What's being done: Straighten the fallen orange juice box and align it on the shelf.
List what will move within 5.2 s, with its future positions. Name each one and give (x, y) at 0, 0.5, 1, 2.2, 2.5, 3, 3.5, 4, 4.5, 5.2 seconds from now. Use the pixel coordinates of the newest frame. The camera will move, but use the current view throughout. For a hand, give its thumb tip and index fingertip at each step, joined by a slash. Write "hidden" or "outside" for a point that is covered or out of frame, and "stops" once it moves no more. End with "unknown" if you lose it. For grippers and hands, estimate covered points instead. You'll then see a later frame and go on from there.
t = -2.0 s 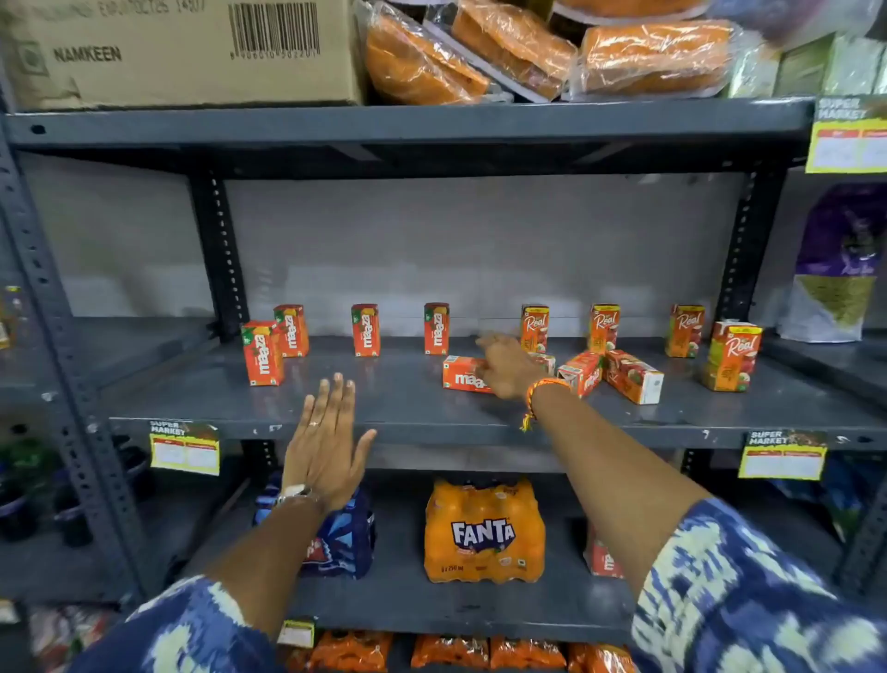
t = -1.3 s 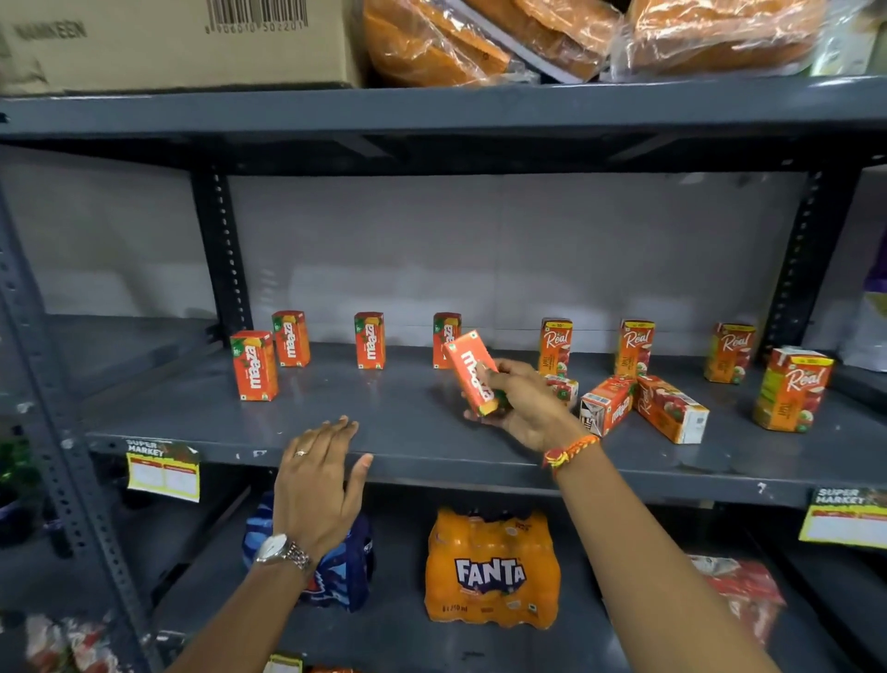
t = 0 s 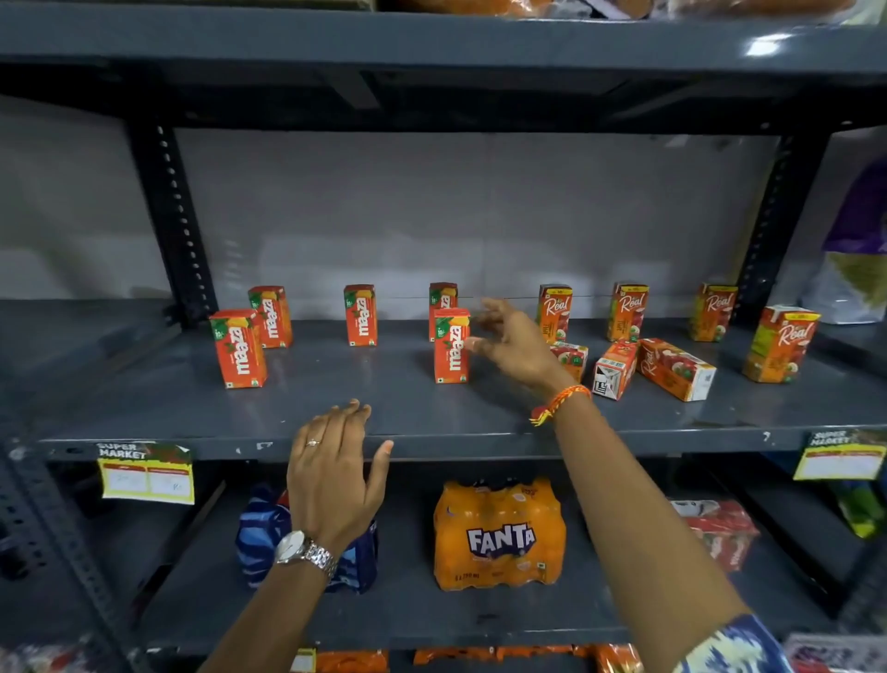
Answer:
orange Real juice box: (568, 361) (537, 358) (576, 326) (706, 333) stops
orange Real juice box: (676, 369) (676, 369) (676, 369) (676, 369) (674, 366) (686, 350) (659, 351) stops
orange Maaza juice box: (615, 368) (615, 368) (615, 368) (615, 368) (615, 368) (615, 368) (615, 368) (612, 355) (572, 351) (596, 332)
left hand: (381, 440)/(361, 414) (381, 440)/(362, 416) (382, 441)/(361, 418) (439, 439)/(428, 415) stops
right hand: (468, 344)/(479, 307) (539, 353)/(543, 345) (579, 327)/(577, 313) (697, 337)/(721, 370) (675, 359)/(696, 375) (683, 363)/(694, 357) (664, 365)/(669, 360) (585, 343)/(624, 369) (598, 355)/(579, 342) (600, 336)/(583, 341)

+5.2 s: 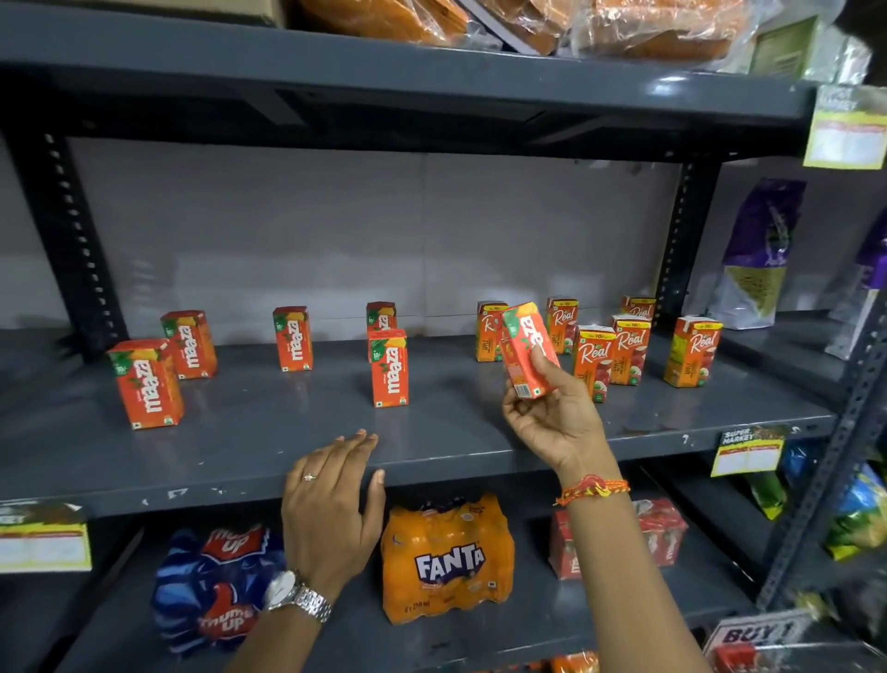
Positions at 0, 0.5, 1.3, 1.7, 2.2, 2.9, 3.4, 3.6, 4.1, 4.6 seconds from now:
orange Maaza juice box: (528, 350) (369, 380) (283, 372) stops
left hand: (377, 471)/(368, 443) (243, 487)/(234, 451) (227, 507)/(217, 457) (230, 506)/(217, 458) (228, 508)/(217, 459) (228, 504)/(216, 458) (228, 499)/(217, 455) (176, 441)/(118, 410) (189, 402)/(145, 397) (185, 404)/(132, 402)
right hand: (532, 353)/(517, 358) (363, 394)/(368, 380) (261, 398)/(293, 377) (265, 399)/(296, 376) (262, 401)/(303, 376) (352, 391)/(392, 370) (350, 397)/(401, 372) (379, 433)/(436, 393) (448, 466)/(459, 436) (449, 462)/(461, 436)

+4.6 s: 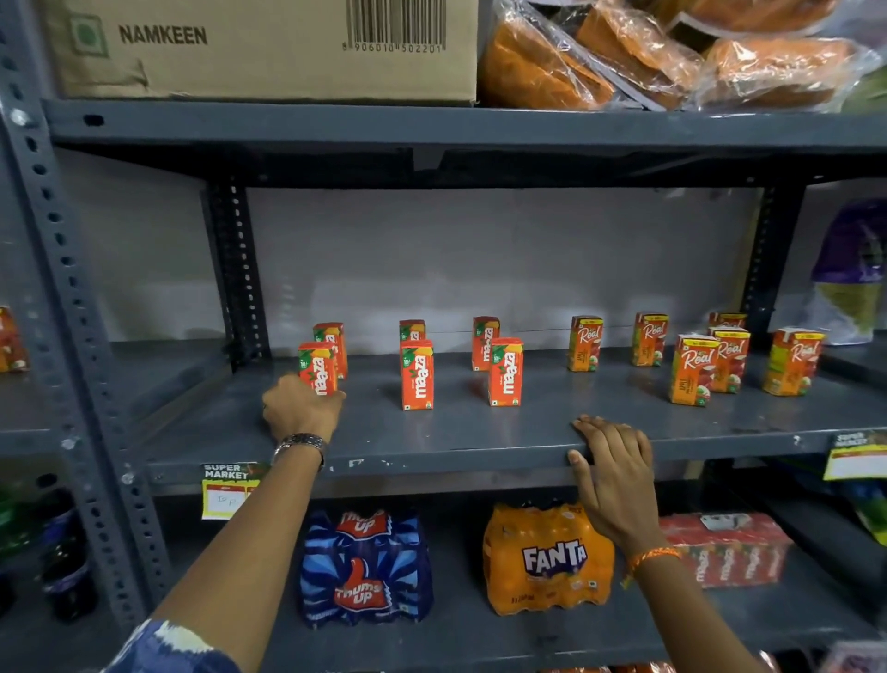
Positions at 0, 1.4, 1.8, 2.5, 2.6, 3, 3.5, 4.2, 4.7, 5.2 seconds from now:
orange Real juice box: (729, 359) (729, 359) (729, 359) (733, 353) (728, 354) (700, 361) (715, 362) (715, 362) (715, 362) (705, 362)
orange Real juice box: (693, 370) (635, 362) (624, 367) stops
orange Maaza juice box: (319, 373) (294, 381) stops
left hand: (349, 394)/(307, 392) (588, 456)/(568, 429) (587, 454)/(568, 429) (588, 455)/(568, 430) (588, 455)/(566, 430) (589, 454)/(567, 430) (589, 455)/(562, 430) (590, 453)/(561, 430) (593, 455)/(568, 430) (601, 449)/(567, 432)
right hand: (576, 449)/(579, 429) (637, 374)/(638, 366) (628, 383)/(626, 368) (703, 369)/(766, 353) (697, 373)/(760, 354) (682, 383)/(705, 370) (750, 361)/(785, 355) (767, 383)/(783, 375) (716, 372)/(745, 360) (686, 384)/(704, 384)

